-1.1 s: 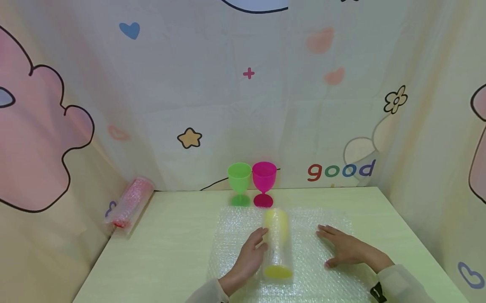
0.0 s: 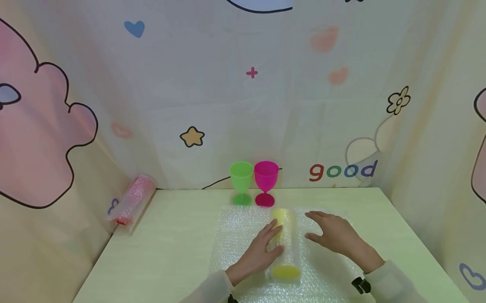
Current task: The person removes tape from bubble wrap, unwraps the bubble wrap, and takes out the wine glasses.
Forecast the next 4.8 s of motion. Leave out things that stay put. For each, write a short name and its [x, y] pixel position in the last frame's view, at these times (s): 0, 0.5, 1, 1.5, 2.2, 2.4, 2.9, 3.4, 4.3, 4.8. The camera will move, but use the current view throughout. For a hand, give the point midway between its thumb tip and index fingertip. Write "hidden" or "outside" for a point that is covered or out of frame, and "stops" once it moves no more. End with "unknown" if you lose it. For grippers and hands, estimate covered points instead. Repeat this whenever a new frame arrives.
clear bubble wrap sheet: [286, 246] [289, 244] [289, 245] [289, 245] [288, 245] [289, 245] [290, 246] [287, 246] [295, 246] [298, 246]
left hand: [283, 230] [286, 228] [286, 229] [285, 229] [285, 230] [286, 230] [286, 227] [283, 227] [282, 223] [287, 218]
right hand: [305, 221] [290, 219] [286, 221] [288, 221] [292, 221] [292, 220] [295, 222] [293, 217] [305, 211] [299, 209]

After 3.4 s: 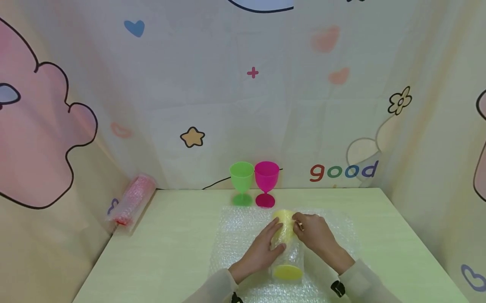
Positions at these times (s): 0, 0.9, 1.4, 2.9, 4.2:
clear bubble wrap sheet: [288, 247] [295, 247] [299, 247] [303, 247] [303, 245]
right hand: [294, 217] [305, 211] [299, 210] [308, 215] [305, 211]

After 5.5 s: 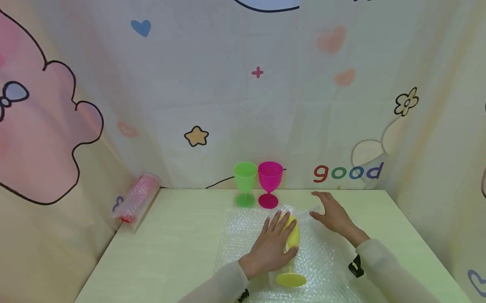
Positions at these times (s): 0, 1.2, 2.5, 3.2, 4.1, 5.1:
yellow plastic wine glass: [292, 244] hidden [275, 243] [266, 243] [266, 243] [271, 243]
clear bubble wrap sheet: [306, 244] [303, 249] [291, 249] [285, 248] [285, 243] [286, 243]
right hand: [310, 201] [304, 229] [304, 245] unknown

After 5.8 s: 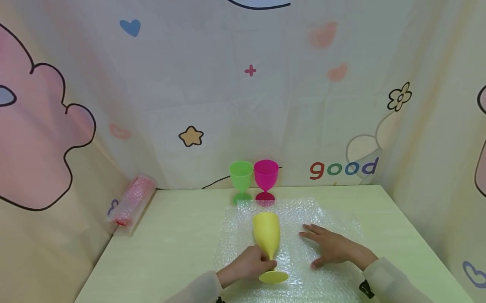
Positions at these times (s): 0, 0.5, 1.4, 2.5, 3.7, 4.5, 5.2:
yellow plastic wine glass: [268, 241] [267, 238] [225, 201] [214, 182] stops
left hand: [271, 261] [269, 261] [234, 222] [224, 201] stops

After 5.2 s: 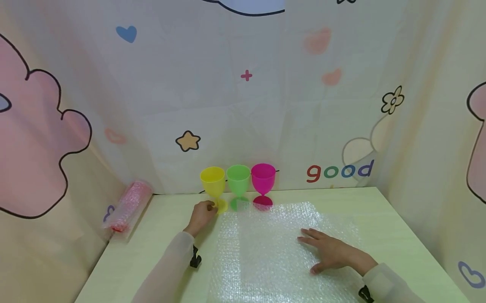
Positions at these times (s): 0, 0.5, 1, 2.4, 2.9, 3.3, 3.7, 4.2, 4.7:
bubble-wrapped red wine glass: [130, 208] [130, 208] [130, 208] [130, 208] [131, 209] [133, 211] [136, 212] [140, 211] [148, 205]
left hand: [221, 203] [220, 211] [209, 214] [143, 205] [141, 209] [141, 212] [145, 211] [149, 210] [155, 204]

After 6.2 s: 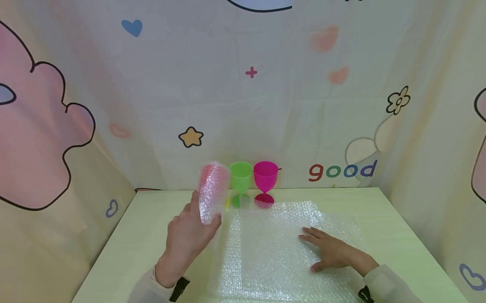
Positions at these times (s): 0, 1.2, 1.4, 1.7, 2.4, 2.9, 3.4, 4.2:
bubble-wrapped red wine glass: [212, 200] [268, 216] [270, 224] [271, 227] [274, 232] [275, 232] [277, 232] [280, 233]
left hand: [213, 201] [268, 215] [269, 220] [272, 222] [272, 226] [272, 225] [275, 227] [279, 229]

